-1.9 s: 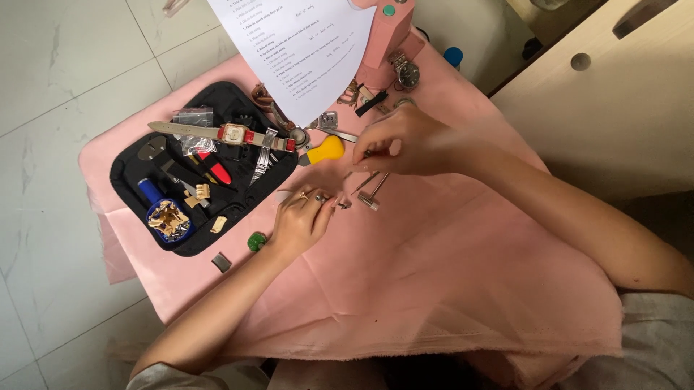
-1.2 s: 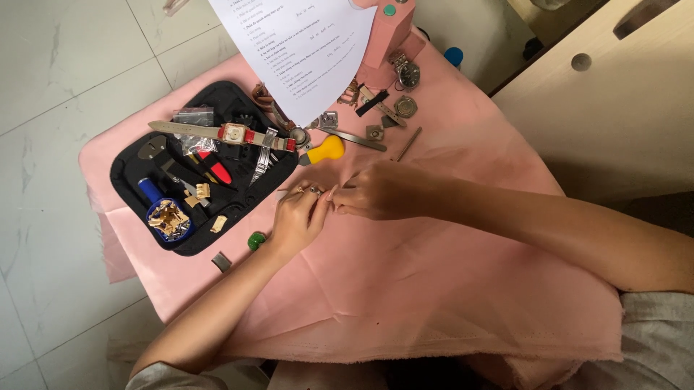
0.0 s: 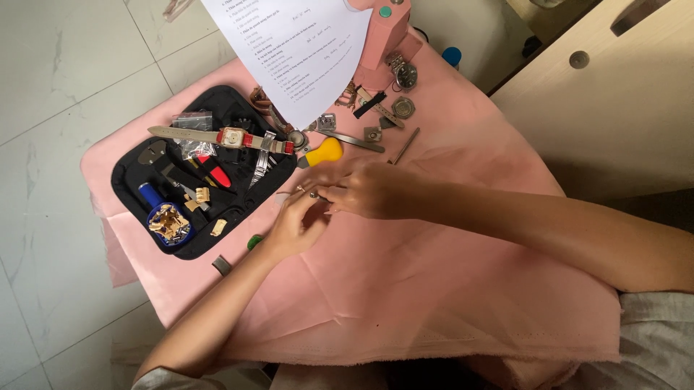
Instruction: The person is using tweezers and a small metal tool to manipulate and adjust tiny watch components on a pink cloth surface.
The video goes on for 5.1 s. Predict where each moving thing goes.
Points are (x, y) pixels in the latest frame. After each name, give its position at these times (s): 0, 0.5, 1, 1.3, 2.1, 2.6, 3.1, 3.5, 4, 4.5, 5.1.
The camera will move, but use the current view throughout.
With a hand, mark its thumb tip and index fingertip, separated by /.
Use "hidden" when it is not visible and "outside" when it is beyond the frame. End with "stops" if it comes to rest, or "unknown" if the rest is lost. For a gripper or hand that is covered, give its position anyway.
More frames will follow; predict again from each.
small watchmaker's hammer: (398, 158) (398, 158) (398, 158) (398, 158) (379, 180) (363, 160) (352, 172) stops
metal link watch band: (307, 191) (319, 196) (331, 202) stops
thin steel pin punch: (321, 197) (314, 210) stops
left hand: (327, 211)/(333, 201) (332, 212)/(330, 221) (328, 212)/(329, 220) (343, 213)/(339, 213) (339, 212)/(344, 208) (340, 212)/(337, 210) (340, 213)/(338, 210) (339, 212)/(336, 213) (342, 213)/(338, 215) (341, 214)/(335, 216) (337, 215)/(331, 216)
right hand: (332, 206)/(324, 189) (337, 204)/(342, 204) (333, 213)/(345, 206) (346, 177)/(351, 164) (395, 159)/(387, 91) (387, 135)/(404, 150) (371, 153)/(395, 165) (369, 157)/(391, 166) (362, 157)/(391, 161) (362, 160)/(390, 157) (358, 166)/(390, 160)

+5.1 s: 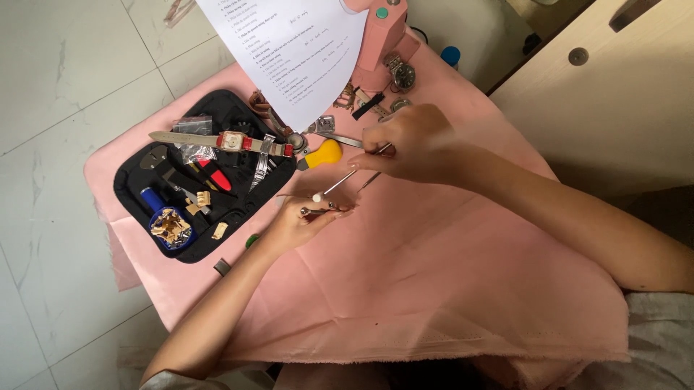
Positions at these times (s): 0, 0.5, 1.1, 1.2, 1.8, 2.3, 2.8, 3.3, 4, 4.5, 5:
small watchmaker's hammer: (346, 178) (345, 179) (366, 164) (366, 163) (366, 156) stops
left hand: (336, 217)/(331, 218) (340, 217)/(337, 216) (342, 215)/(343, 213) stops
right hand: (355, 167)/(387, 161) (359, 161)/(388, 159) (379, 159)/(397, 161) (379, 158)/(396, 161) (382, 153)/(395, 160) stops

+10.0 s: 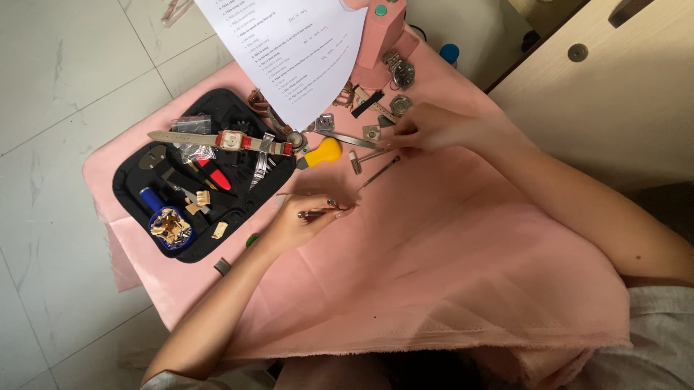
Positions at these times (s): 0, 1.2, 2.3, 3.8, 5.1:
metal link watch band: (333, 203) hidden (327, 197) (307, 195) (333, 189)
thin steel pin punch: (310, 214) (309, 216) (303, 217) hidden (311, 237)
left hand: (342, 212)/(344, 213) (334, 216)/(328, 220) (322, 222)/(329, 204) (347, 218)/(331, 214) (332, 213)/(331, 201)
right hand: (386, 149)/(409, 158) (322, 211)/(315, 193) (327, 212)/(328, 212) (332, 206)/(332, 202) (333, 194)/(304, 175)

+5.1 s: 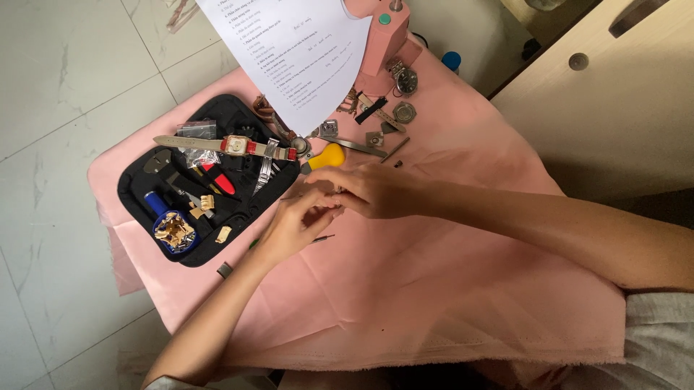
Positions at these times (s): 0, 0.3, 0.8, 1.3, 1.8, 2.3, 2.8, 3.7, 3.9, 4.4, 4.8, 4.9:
metal link watch band: (334, 192) (335, 200) (326, 187) (325, 188) (323, 194) (290, 207) (294, 212) (303, 216) (298, 209) (305, 195) (312, 183) (310, 183)
left hand: (333, 216)/(332, 204) (332, 211)/(328, 192) (324, 200)/(322, 182) (323, 199)/(320, 184) (327, 205)/(324, 186) (320, 209)/(321, 196) (327, 210)/(329, 203) (321, 206)/(327, 208) (328, 207)/(332, 199) (308, 182)/(319, 181) (303, 181)/(313, 178) (302, 181)/(311, 178)
right hand: (334, 198)/(306, 178) (334, 189)/(307, 169) (335, 173)/(309, 149) (331, 172)/(308, 152) (324, 180)/(302, 163) (317, 205)/(313, 203) (317, 201)/(294, 191) (327, 207)/(318, 205) (323, 202)/(309, 194) (328, 186)/(314, 185) (325, 189)/(322, 189) (327, 187)/(322, 187)

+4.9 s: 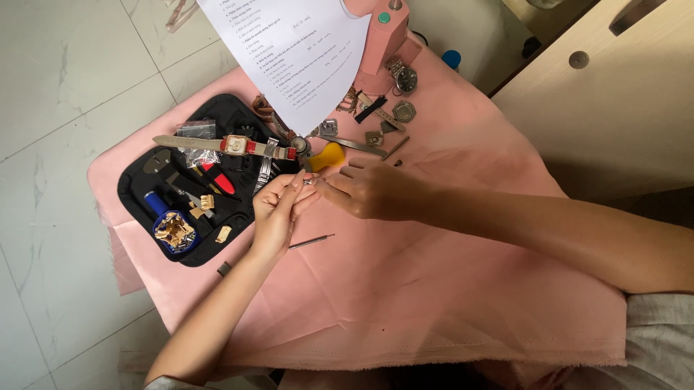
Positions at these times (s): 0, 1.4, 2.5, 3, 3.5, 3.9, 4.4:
left hand: (300, 180)/(310, 177) (295, 182)/(305, 178) (293, 181)/(304, 178) (299, 182)/(311, 185) (304, 182)/(313, 204) stops

